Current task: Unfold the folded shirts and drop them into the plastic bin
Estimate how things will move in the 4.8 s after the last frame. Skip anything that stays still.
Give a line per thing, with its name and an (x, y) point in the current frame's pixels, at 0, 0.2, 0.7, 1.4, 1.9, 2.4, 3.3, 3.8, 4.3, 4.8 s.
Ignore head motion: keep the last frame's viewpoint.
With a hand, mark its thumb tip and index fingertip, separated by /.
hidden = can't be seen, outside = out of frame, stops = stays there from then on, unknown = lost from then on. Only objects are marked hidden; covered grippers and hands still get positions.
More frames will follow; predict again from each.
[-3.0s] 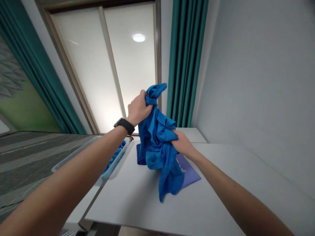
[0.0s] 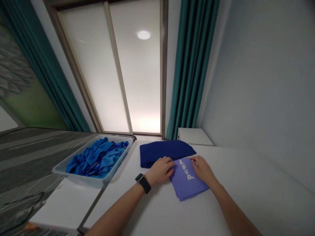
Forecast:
light purple printed T-shirt: (188, 178) (187, 179) (181, 185) (185, 189) (188, 190) (183, 161) (183, 181) (194, 191) (190, 187) (180, 169)
left hand: (172, 169)/(175, 166) (178, 171)/(180, 164) (173, 168)/(175, 163) (169, 157)/(167, 163) (173, 158)/(172, 164) (168, 159)/(171, 162) (179, 180)/(179, 167) (162, 159)/(160, 166) (167, 173)/(167, 172) (147, 149)/(148, 149)
right hand: (193, 160)/(189, 160) (195, 165)/(190, 158) (187, 166)/(186, 163) (188, 158)/(187, 159) (192, 160)/(191, 160) (204, 156)/(202, 160) (193, 171)/(185, 168) (241, 195)/(235, 197) (195, 172)/(194, 172) (196, 185)/(189, 183)

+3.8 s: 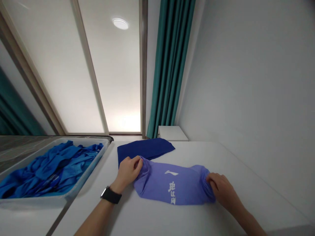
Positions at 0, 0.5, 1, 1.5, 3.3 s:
light purple printed T-shirt: (173, 184) (170, 182) (165, 167) (170, 192) (154, 117)
left hand: (142, 160)/(140, 166) (147, 173)/(148, 172) (125, 151)/(127, 150) (146, 214)/(159, 199) (156, 58)/(158, 50)
right hand: (209, 180)/(205, 182) (174, 167)/(173, 167) (175, 181)/(168, 179) (187, 216)/(173, 217) (162, 107)/(169, 91)

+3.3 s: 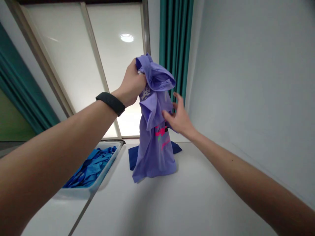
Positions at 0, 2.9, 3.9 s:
light purple printed T-shirt: (156, 121) (81, 158) (81, 158)
navy polo shirt: (135, 156) (135, 156) (147, 157)
left hand: (154, 73)/(155, 66) (113, 148)/(115, 148) (141, 153)/(141, 161)

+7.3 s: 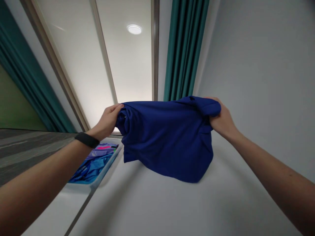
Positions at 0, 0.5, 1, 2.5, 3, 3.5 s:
navy polo shirt: (168, 138) (161, 167) (168, 169) (96, 156) (87, 161) (87, 161)
right hand: (207, 114)/(199, 104) (189, 177)/(178, 160) (170, 167)/(162, 161) (171, 168)/(169, 159) stops

